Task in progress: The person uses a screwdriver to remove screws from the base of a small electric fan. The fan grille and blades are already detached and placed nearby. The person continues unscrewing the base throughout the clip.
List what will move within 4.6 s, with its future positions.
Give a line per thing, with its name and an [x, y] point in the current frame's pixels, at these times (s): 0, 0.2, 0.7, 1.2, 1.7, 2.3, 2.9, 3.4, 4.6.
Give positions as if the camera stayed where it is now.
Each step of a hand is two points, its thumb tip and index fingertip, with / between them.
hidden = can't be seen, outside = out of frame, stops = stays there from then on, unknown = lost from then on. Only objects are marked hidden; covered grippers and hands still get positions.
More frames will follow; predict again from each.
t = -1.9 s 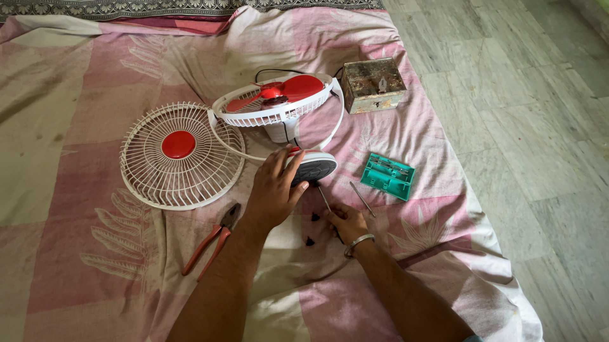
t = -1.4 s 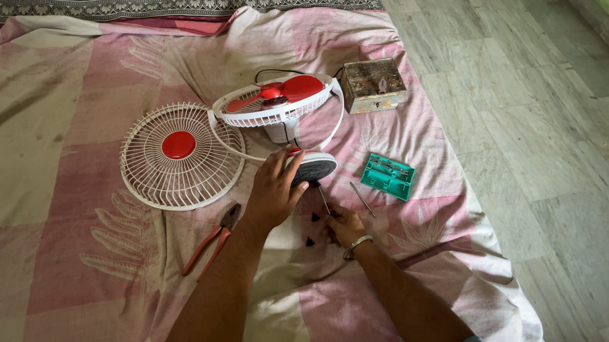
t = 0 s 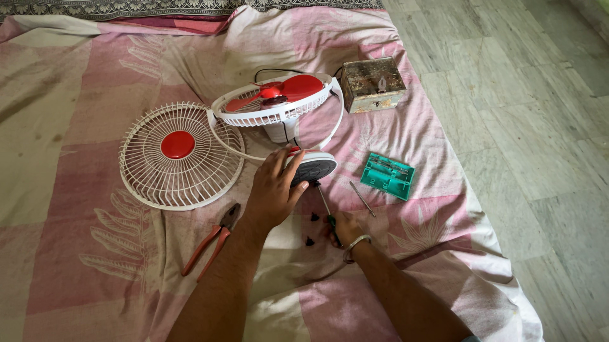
right hand: [334, 213]/[325, 219] [331, 215]/[322, 219] [329, 215]/[329, 215] [328, 221]/[328, 212] [331, 212]/[332, 207] [333, 214]/[334, 207] [332, 215]/[332, 208] [330, 214]/[333, 207] [330, 217]/[335, 213]

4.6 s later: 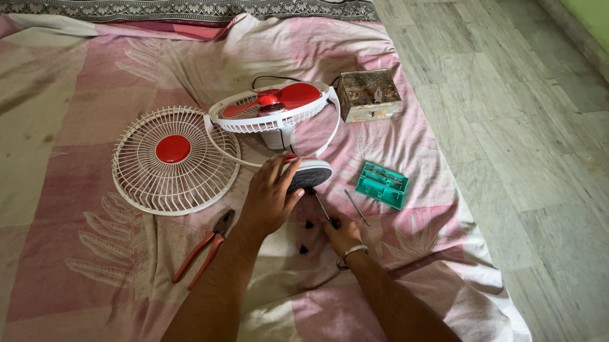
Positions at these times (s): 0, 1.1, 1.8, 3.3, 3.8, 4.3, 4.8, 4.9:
green-handled screwdriver: [328, 219] [333, 219] [333, 223] [337, 213] [335, 213] [338, 207] [353, 194] [344, 200]
black rubber foot with screw: [310, 191] [308, 191] [308, 198] [295, 222] stops
right hand: [325, 222]/[330, 219] [330, 220]/[336, 218] [331, 225]/[337, 223] [335, 216]/[338, 211] [335, 214]/[338, 211] [338, 208]/[341, 206] [350, 195]/[353, 191] [342, 202]/[345, 196]

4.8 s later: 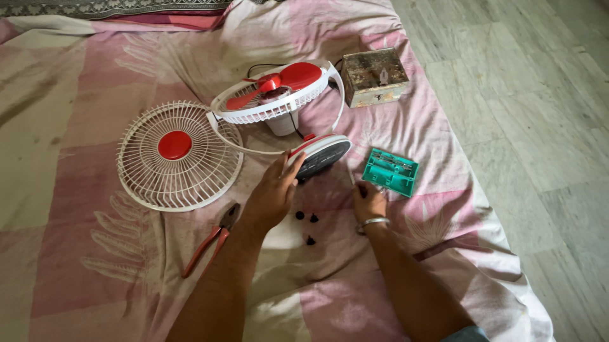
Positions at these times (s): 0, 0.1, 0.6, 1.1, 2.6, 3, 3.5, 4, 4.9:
green-handled screwdriver: [357, 186] [347, 192] [319, 213] stops
left hand: [294, 182]/[301, 151] [292, 181]/[297, 149] [280, 182]/[276, 181] [279, 183]/[275, 172] [290, 208]/[277, 159] stops
right hand: [354, 186]/[357, 183] [345, 194]/[349, 188] [320, 220]/[322, 209] [317, 220]/[318, 207] [318, 219]/[318, 207] [319, 219]/[319, 207] [319, 220]/[318, 207] [316, 220]/[320, 210] [317, 220]/[322, 215]

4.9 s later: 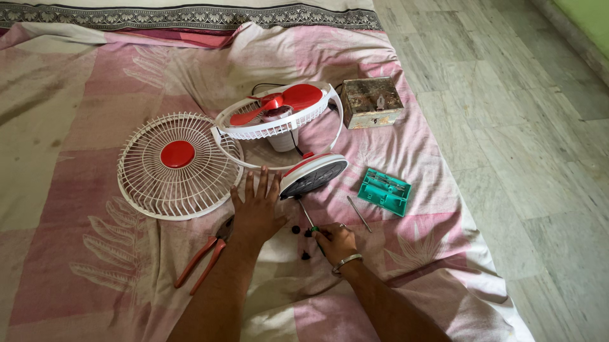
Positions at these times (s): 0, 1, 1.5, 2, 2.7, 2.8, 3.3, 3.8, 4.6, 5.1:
right hand: [315, 233]/[320, 228] [316, 232]/[318, 232] [316, 232]/[319, 231] [317, 232]/[320, 230] [317, 232]/[320, 230] [317, 232]/[321, 230] [317, 232]/[321, 230] [315, 233]/[322, 231] [321, 228]/[329, 218] [321, 245]/[329, 243]

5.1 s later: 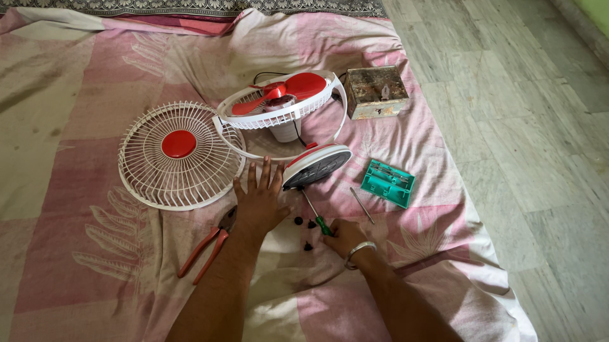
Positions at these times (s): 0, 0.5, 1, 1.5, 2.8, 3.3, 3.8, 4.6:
right hand: [323, 237]/[330, 235] [328, 231]/[325, 237] [320, 237]/[327, 231] [308, 235]/[330, 207] [312, 231]/[330, 202] [319, 235]/[328, 232] [317, 232]/[327, 230] [313, 237]/[325, 231]

